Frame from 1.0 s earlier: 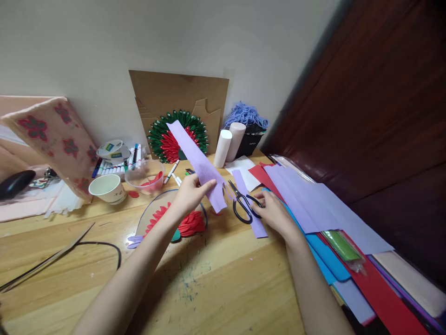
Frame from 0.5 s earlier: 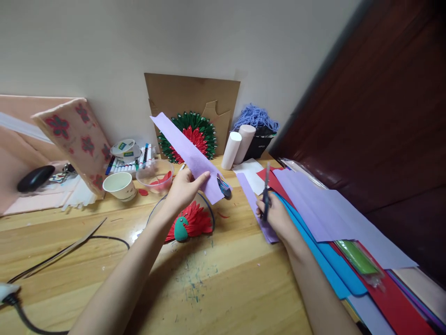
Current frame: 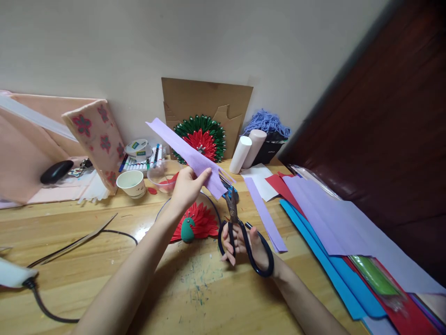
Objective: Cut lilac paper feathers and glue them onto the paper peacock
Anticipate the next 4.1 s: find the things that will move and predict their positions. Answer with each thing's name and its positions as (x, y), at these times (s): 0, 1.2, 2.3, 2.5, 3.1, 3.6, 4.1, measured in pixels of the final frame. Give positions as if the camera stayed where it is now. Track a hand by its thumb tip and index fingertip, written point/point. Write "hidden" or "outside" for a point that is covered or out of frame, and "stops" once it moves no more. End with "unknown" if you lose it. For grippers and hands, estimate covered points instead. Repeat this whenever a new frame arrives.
black-handled scissors: (237, 228) (236, 233) stops
wide lilac paper strip: (187, 154) (201, 159) (208, 160) (210, 161) (220, 162) (222, 164) (229, 165)
left hand: (214, 169)/(211, 172) (219, 175)/(217, 175) (222, 176)/(220, 180) (222, 176)/(218, 185) (228, 180)/(218, 191) (232, 183)/(218, 195) (228, 185)/(224, 197)
right hand: (254, 228)/(225, 239) (240, 236)/(229, 240) (235, 236)/(229, 241) (244, 237)/(226, 243) (241, 238)/(228, 241) (252, 239)/(225, 242) (247, 244)/(227, 247)

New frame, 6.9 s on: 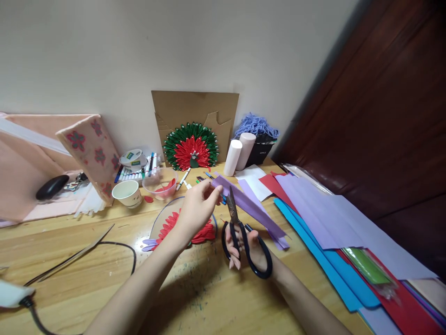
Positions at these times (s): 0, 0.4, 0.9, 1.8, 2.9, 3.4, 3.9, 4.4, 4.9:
black-handled scissors: (238, 230) (239, 231) (237, 230) (239, 229) (241, 228) (243, 226) (243, 223) (246, 206) (232, 216)
wide lilac paper strip: (249, 207) (250, 208) (263, 225) stops
small lilac paper feather: (216, 185) (217, 187) (222, 190) (222, 191) (227, 195) (229, 196) (226, 194) (222, 196) (202, 195)
left hand: (222, 187)/(221, 196) (223, 188)/(222, 197) (224, 185)/(218, 195) (225, 189)/(222, 203) (229, 194)/(225, 207) (231, 195)/(228, 209) (227, 194)/(223, 206) (227, 196)/(226, 202) (206, 198)/(204, 206)
right hand: (254, 234)/(226, 240) (251, 235)/(230, 240) (245, 235)/(229, 239) (244, 232)/(232, 240) (257, 232)/(231, 239) (251, 231)/(233, 237) (230, 227)/(237, 230) (245, 206)/(252, 203) (207, 194)/(208, 188)

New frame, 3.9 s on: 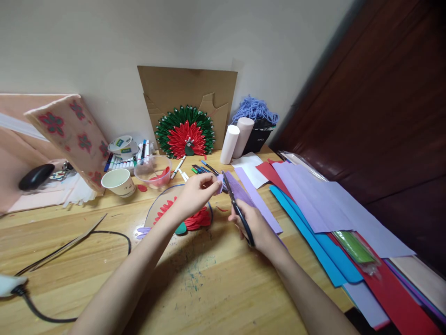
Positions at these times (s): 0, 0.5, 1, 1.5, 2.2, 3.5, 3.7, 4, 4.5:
black-handled scissors: (238, 210) (241, 193) (226, 203) (226, 203) (240, 191) (224, 211) stops
small lilac paper feather: (221, 181) (217, 184) (194, 182) (188, 175) (208, 172) (220, 181) (221, 183) stops
left hand: (222, 181)/(218, 193) (222, 184)/(221, 190) (199, 186)/(198, 194) (184, 177)/(190, 173) (209, 171)/(211, 174) (218, 179)/(219, 182) (221, 181)/(221, 184) stops
right hand: (225, 215)/(233, 217) (241, 193)/(248, 190) (200, 181)/(201, 175) (193, 180)/(193, 171) (242, 200)/(243, 195) (230, 203)/(212, 220) (230, 205)/(210, 221) (229, 205)/(207, 220) (231, 207)/(208, 224)

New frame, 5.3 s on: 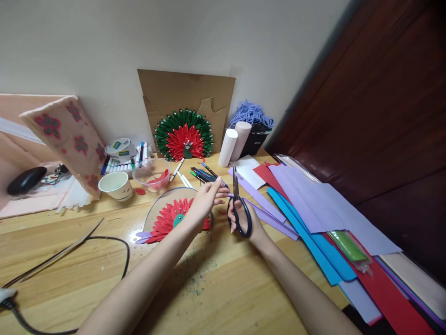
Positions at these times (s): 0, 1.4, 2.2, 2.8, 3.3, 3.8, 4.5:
small lilac paper feather: (222, 186) (218, 197) (232, 198) (233, 200) (232, 201) (232, 203) (235, 200)
left hand: (226, 176)/(225, 186) (235, 205)/(228, 210) (236, 200)/(236, 199) (232, 201)/(235, 203) (230, 204)/(231, 205) (231, 205)/(234, 208) (238, 205)/(235, 204)

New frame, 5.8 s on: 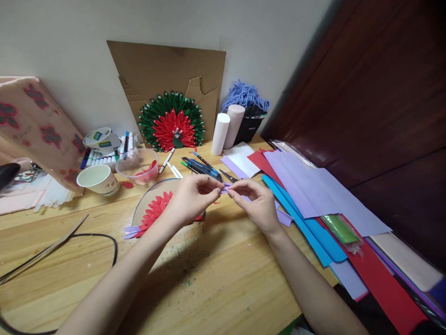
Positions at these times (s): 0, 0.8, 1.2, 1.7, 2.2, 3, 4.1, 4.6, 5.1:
left hand: (224, 191)/(226, 191) (224, 191)/(225, 192) (225, 194)/(232, 193) (220, 193)/(224, 194) (223, 193)/(222, 195) (218, 195)/(219, 199) (225, 195)/(226, 199) (225, 195)/(228, 197) (217, 194)/(222, 197)
right hand: (228, 193)/(229, 190) (228, 192)/(227, 191) (228, 191)/(229, 192) (228, 191)/(230, 189) (232, 194)/(227, 192) (238, 191)/(235, 190) (231, 195)/(231, 194) (231, 195)/(230, 192) (236, 194)/(234, 195)

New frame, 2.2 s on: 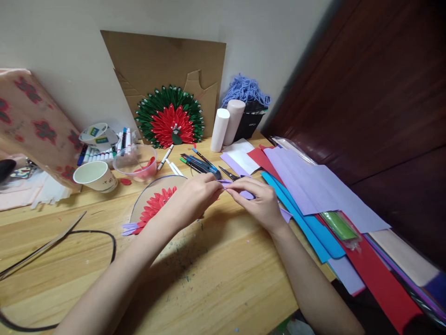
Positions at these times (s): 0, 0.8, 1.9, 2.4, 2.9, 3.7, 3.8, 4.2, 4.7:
left hand: (221, 190)/(221, 192) (217, 192)/(218, 196) (224, 191)/(225, 196) (223, 192)/(227, 194) (216, 190)/(221, 193) (221, 180)/(218, 190) (222, 180)/(219, 189) (220, 176)/(215, 173) (218, 183)/(221, 185)
right hand: (231, 191)/(226, 189) (237, 187)/(234, 187) (230, 192)/(229, 191) (230, 192)/(229, 188) (235, 191)/(233, 192) (233, 187)/(231, 187) (233, 188)/(231, 188) stops

